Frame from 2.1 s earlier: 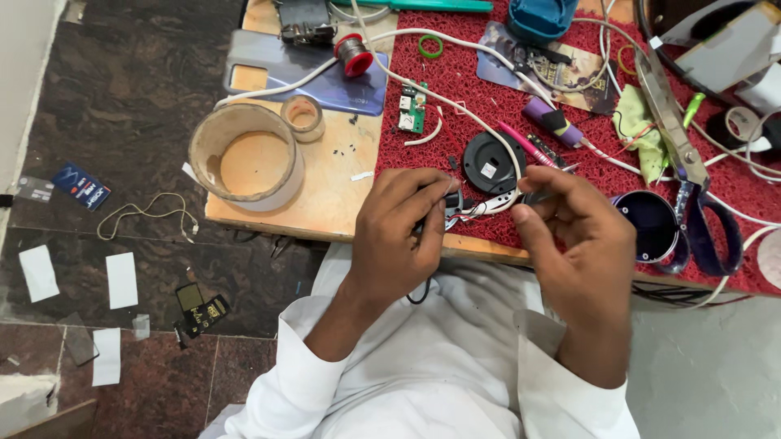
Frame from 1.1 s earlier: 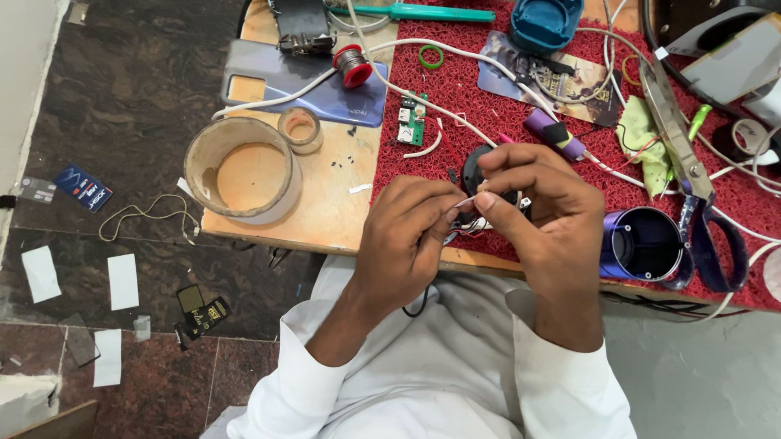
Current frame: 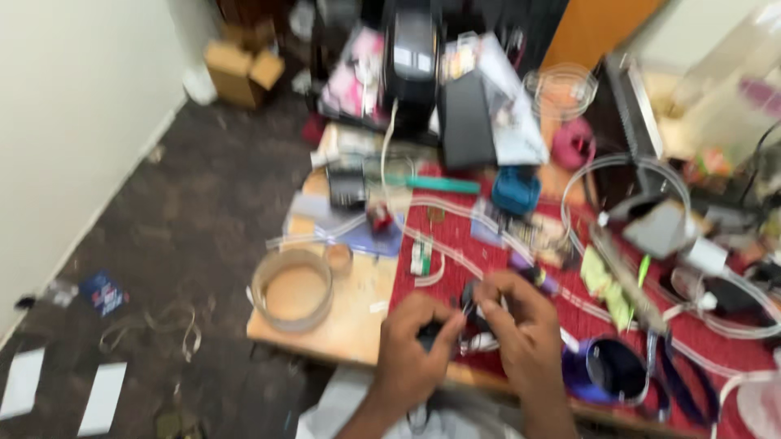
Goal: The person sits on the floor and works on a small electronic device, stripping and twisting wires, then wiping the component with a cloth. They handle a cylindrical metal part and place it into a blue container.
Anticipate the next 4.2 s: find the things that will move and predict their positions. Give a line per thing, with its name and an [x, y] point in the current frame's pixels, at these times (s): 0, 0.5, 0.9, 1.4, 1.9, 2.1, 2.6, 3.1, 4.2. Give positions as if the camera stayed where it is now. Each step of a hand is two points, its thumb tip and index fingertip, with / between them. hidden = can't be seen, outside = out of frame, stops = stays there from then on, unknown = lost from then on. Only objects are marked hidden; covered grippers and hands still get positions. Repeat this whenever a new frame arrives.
dark grey electronic device with thin wires: [431, 333] [426, 346] [422, 333] [414, 333] [412, 329] [413, 330] [415, 330] [419, 329] [419, 338]
left hand: [460, 319]/[450, 322] [458, 335]/[451, 331] [449, 324]/[442, 316] [448, 325]/[440, 315] [447, 320]/[440, 313] [446, 323]/[440, 313] [447, 321]/[443, 314] [451, 321]/[447, 312] [447, 326]/[444, 316]
right hand: [485, 302]/[486, 298] [465, 326]/[469, 317] [467, 320]/[469, 307] [460, 318]/[461, 309] [484, 305]/[484, 288] [467, 313]/[467, 295] [460, 311]/[465, 310] [460, 313]/[463, 308] [508, 313]/[507, 304]

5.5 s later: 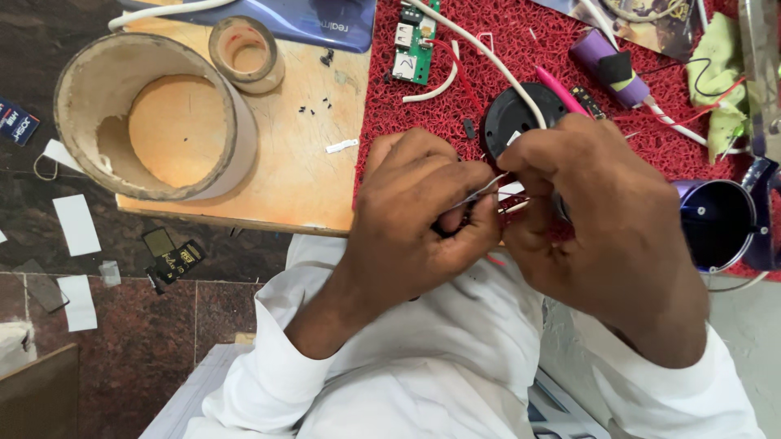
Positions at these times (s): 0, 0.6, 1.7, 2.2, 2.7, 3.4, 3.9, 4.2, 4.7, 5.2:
dark grey electronic device with thin wires: [447, 219] [446, 220] [435, 222] [429, 223] [433, 225] [454, 202] [467, 205] [467, 212] [464, 228] [473, 240]
left hand: [489, 199]/[488, 179] [483, 201]/[483, 189] [484, 201]/[487, 190] [492, 201]/[491, 185] [491, 223]/[487, 214] [481, 218]/[478, 209] [489, 226]/[490, 216] [481, 251]/[489, 219] [510, 241]/[520, 227] [514, 247]/[511, 233]
right hand: [532, 201]/[518, 157] [537, 199]/[543, 181] [481, 281]/[499, 255] [461, 279]/[474, 266] [512, 228]/[513, 211] [505, 223]/[506, 223] [505, 223]/[507, 224] [508, 228]/[516, 229] [527, 230]/[534, 223] [515, 246]/[575, 228]

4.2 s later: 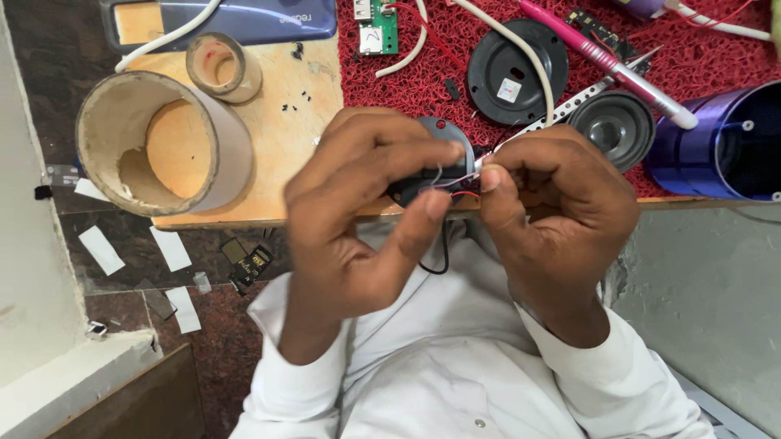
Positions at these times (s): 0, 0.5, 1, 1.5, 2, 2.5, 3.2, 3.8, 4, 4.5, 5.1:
dark grey electronic device with thin wires: [433, 159] [437, 176] [458, 189] [458, 196] [466, 202] [466, 202] [406, 138] [399, 138] [401, 138] [403, 135] [404, 133]
left hand: [443, 194]/[443, 159] [484, 180]/[486, 162] [498, 187]/[488, 172] [501, 191]/[495, 180] [500, 202]/[500, 191] [497, 203]/[500, 192] [507, 192]/[500, 181] [502, 198]/[505, 175] [505, 202]/[512, 180] [525, 212]/[513, 203] [518, 198]/[525, 197]
right hand: [491, 169]/[501, 168] [512, 166]/[518, 157] [510, 188]/[573, 155] [514, 197]/[577, 172] [518, 192]/[547, 168] [536, 200]/[538, 193] [519, 219]/[542, 207] [559, 207]/[556, 193] [551, 206]/[555, 189] [540, 203]/[553, 186] [544, 193]/[546, 182]

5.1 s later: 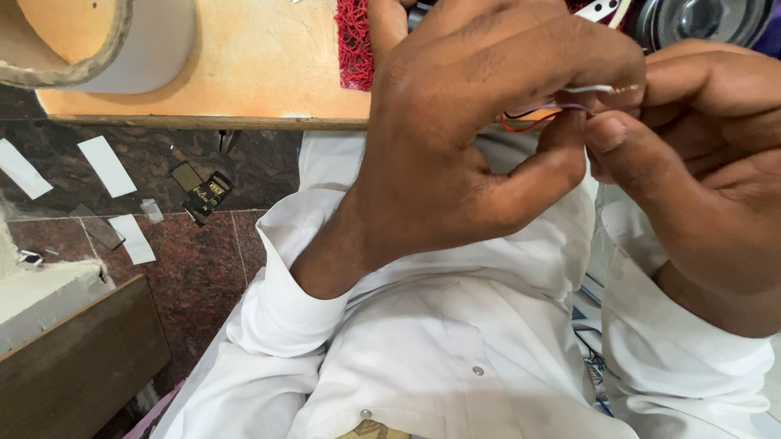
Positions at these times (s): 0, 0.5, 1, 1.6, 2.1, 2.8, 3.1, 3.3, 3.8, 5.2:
dark grey electronic device with thin wires: [421, 15] [417, 16] [484, 115] [474, 121] [471, 96] [480, 26] [481, 19] [478, 12] [478, 17] [519, 64]
left hand: [581, 110]/[605, 101] [551, 117]/[600, 91] [559, 118]/[597, 89] [562, 115]/[591, 82] [556, 114]/[562, 85] [548, 102]/[601, 105] [543, 101]/[604, 76] [535, 104]/[577, 53] [562, 110]/[572, 44] [585, 59]/outside
right hand: [602, 114]/[604, 100] [599, 113]/[623, 99] [610, 108]/[619, 112] [616, 116]/[584, 130] [583, 120]/[600, 118] [599, 121]/[580, 137] [609, 116]/[597, 120] [627, 102]/[646, 90] [596, 86]/[610, 84] [560, 95]/[600, 5]

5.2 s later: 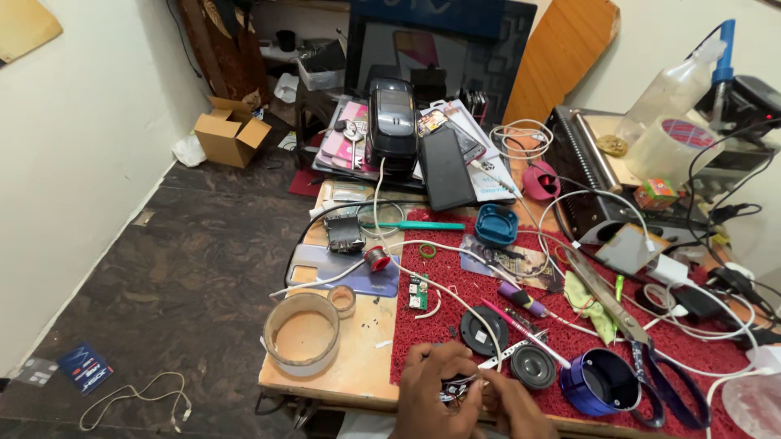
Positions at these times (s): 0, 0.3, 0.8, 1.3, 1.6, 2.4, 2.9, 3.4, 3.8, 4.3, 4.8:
dark grey electronic device with thin wires: [451, 389] [447, 388] [445, 374] [447, 368] [435, 360] [434, 345] [432, 335] [430, 331] [434, 333] [442, 326] [431, 327]
light green cloth: [588, 305] [588, 305] [588, 305] [588, 305] [588, 305] [588, 305] [588, 305] [588, 305] [588, 305] [583, 297] [548, 320]
left hand: [474, 387]/[464, 351] [472, 382]/[456, 343] [466, 366]/[445, 341] [469, 362]/[451, 336] [462, 355]/[440, 324] [464, 367]/[452, 333] [466, 379]/[461, 353] [465, 376]/[454, 335] [472, 377]/[473, 365] [476, 370]/[467, 339] [468, 369]/[456, 329]
right hand: [478, 410]/[482, 366] [466, 405]/[482, 357] [461, 398]/[474, 344] [470, 397]/[480, 334] [475, 383]/[481, 368] [477, 369]/[478, 363] [484, 388]/[483, 387] [481, 381]/[483, 367] [477, 395]/[475, 391] [586, 280]/[580, 269] [582, 300]/[584, 291]

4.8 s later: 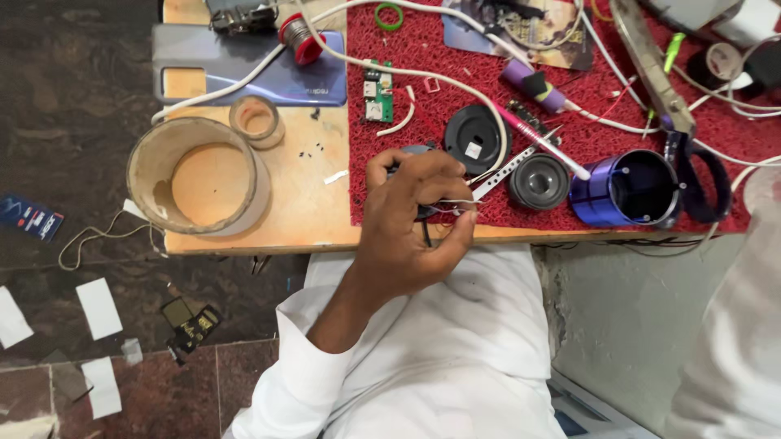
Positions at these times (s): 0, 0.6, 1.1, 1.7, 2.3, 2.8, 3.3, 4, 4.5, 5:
dark grey electronic device with thin wires: [415, 165] [413, 183] [416, 179] [419, 167] [424, 168] [427, 166] [423, 183] [427, 169] [424, 191] [424, 180]
light green cloth: [567, 123] [500, 170] [490, 175] [495, 208] [489, 218] [497, 251] [490, 218] [473, 268] [494, 215] [485, 233]
left hand: [469, 216]/[453, 166] [467, 219]/[452, 166] [467, 221]/[458, 172] [471, 219]/[466, 175] [472, 223]/[470, 181] [474, 222]/[463, 177] [472, 226]/[462, 179] [472, 230]/[470, 183] [473, 226]/[463, 173] [472, 226]/[468, 180]
right hand: [659, 100]/[669, 83] [485, 223]/[495, 208] [481, 218]/[486, 200] [498, 227]/[505, 214] [484, 222]/[491, 212] [520, 237]/[515, 225] [486, 233]/[494, 218] [513, 246]/[488, 241] [486, 232]/[491, 223] [485, 228]/[491, 216]

